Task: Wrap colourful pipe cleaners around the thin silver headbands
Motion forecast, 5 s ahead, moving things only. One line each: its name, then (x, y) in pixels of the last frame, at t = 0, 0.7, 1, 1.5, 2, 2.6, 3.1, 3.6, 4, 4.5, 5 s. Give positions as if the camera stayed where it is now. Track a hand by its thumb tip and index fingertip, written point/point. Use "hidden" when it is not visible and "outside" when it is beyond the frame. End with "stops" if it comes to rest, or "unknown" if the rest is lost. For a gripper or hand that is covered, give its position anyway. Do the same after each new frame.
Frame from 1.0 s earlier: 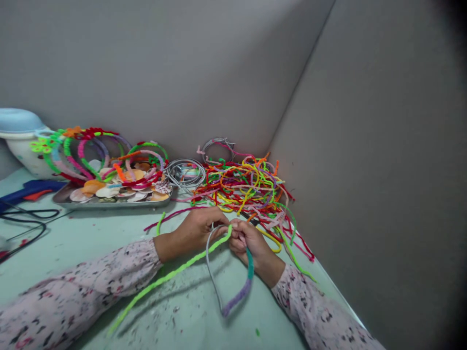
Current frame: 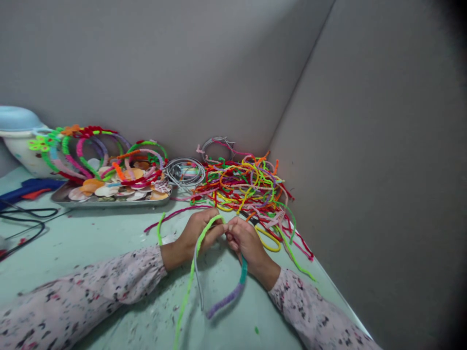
silver headband partly wrapped in purple and teal: (244, 270) (243, 270) (243, 274) (243, 270) (241, 269) (248, 257) (247, 266) (244, 266) (242, 267) (241, 270) (239, 273)
long neon green pipe cleaner: (192, 272) (194, 273) (194, 273) (198, 273) (197, 271) (217, 253) (215, 237) (190, 181) (181, 196) (181, 200) (188, 192)
left hand: (224, 225)/(219, 232) (225, 222)/(219, 231) (224, 222)/(218, 231) (225, 221)/(219, 229) (223, 220)/(216, 229) (217, 215)/(223, 212) (223, 217)/(230, 208) (216, 211)/(216, 210) (222, 223)/(223, 226) (225, 222)/(218, 231) (222, 222)/(217, 231)

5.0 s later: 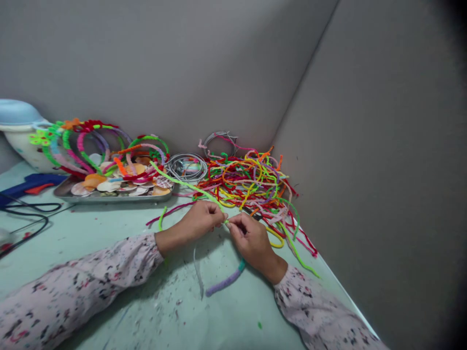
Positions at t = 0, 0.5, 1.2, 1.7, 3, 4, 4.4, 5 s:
long neon green pipe cleaner: (190, 186) (190, 191) (199, 185) (197, 188) (181, 210) (226, 222) (199, 251) (196, 257)
left hand: (224, 216)/(219, 225) (226, 217)/(218, 225) (226, 215)/(227, 214) (224, 214)/(233, 214) (224, 213)/(228, 215) (228, 213)/(227, 220) (228, 213)/(225, 224) (228, 219)/(223, 225)
right hand: (232, 225)/(229, 226) (232, 226)/(229, 227) (235, 219)/(234, 219) stops

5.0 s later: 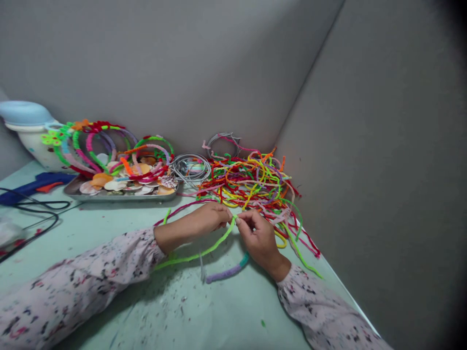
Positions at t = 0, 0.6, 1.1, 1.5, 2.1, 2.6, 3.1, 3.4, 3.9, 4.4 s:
long neon green pipe cleaner: (198, 256) (186, 257) (177, 263) (180, 269) (188, 268) (188, 263) (190, 265) (191, 256) (191, 257) (206, 263)
left hand: (230, 219)/(225, 225) (228, 208)/(231, 209) (230, 218)/(232, 218) (228, 219)/(230, 219) (227, 219)/(229, 220) (230, 219)/(224, 223) (231, 218)/(222, 223) (229, 216)/(233, 216) (225, 228)/(235, 221) (234, 237)/(236, 225)
right hand: (239, 220)/(238, 221) (241, 217)/(241, 219) (236, 218)/(237, 221) (235, 219)/(236, 221) (235, 220)/(234, 222) (234, 221)/(234, 224) (232, 221)/(232, 225) (238, 216)/(236, 218) (236, 222)/(234, 223) (229, 231)/(229, 231)

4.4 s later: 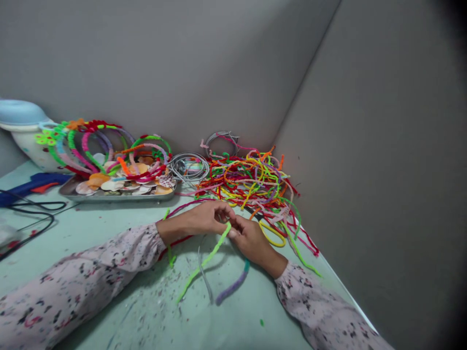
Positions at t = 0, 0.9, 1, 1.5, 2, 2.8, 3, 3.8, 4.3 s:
long neon green pipe cleaner: (206, 262) (183, 241) (181, 241) (184, 194) (188, 192) (197, 188) (193, 194) (183, 204) (165, 233)
left hand: (233, 235)/(236, 224) (230, 222)/(225, 220) (230, 222)/(224, 221) (227, 219)/(221, 223) (226, 218)/(218, 224) (228, 213)/(226, 212) stops
right hand: (229, 229)/(228, 230) (234, 222)/(231, 222) (234, 222)/(231, 222) (233, 223)/(229, 221) (233, 223)/(230, 222) (236, 216)/(234, 217) stops

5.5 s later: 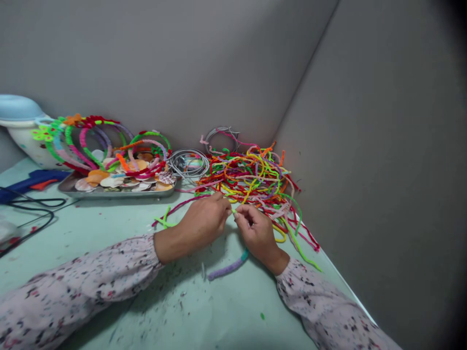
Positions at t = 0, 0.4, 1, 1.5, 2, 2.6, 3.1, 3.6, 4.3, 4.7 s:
silver headband partly wrapped in purple and teal: (244, 257) (243, 258) (244, 260) (244, 259) (252, 250) (255, 237) (253, 238) (249, 254) (244, 259) (244, 259)
long neon green pipe cleaner: (165, 225) (212, 240) (201, 242) (201, 241) (206, 220) (216, 226) (222, 235) (187, 234) (179, 251) (179, 248)
left hand: (229, 211)/(228, 215) (230, 212)/(225, 221) (229, 216)/(223, 220) (229, 216)/(219, 221) (228, 204)/(226, 209) (229, 226)/(219, 236) (227, 241)/(219, 246) (224, 207)/(226, 206) (221, 218)/(223, 216) (222, 217)/(222, 217)
right hand: (238, 215)/(236, 215) (236, 217)/(234, 216) (236, 219)/(233, 219) (236, 219)/(233, 218) (245, 209)/(244, 210) (255, 203)/(252, 207) (252, 206)/(250, 209) (238, 214)/(237, 216) (232, 218)/(230, 221) (233, 218)/(231, 221)

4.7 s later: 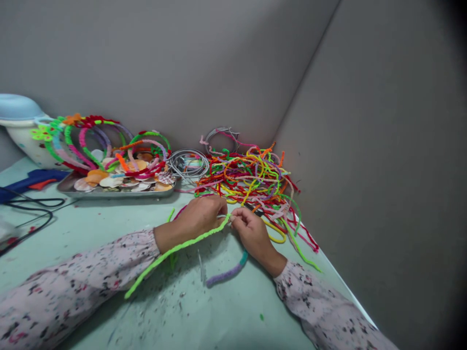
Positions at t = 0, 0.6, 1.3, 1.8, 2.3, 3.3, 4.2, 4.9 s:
long neon green pipe cleaner: (179, 248) (182, 204) (202, 179) (203, 184) (203, 185) (202, 186) (207, 184) (200, 200)
left hand: (222, 217)/(223, 216) (228, 215)/(224, 217) (228, 214)/(221, 217) (228, 213)/(222, 217) (227, 213)/(222, 217) (231, 213)/(223, 219) (230, 209)/(234, 209) (230, 210)/(232, 210)
right hand: (233, 218)/(231, 220) (233, 218)/(231, 220) (234, 217)/(232, 219) (235, 219)/(233, 219) (235, 219)/(233, 212) (237, 220)/(234, 220) (239, 213)/(238, 213) (241, 216)/(239, 214)

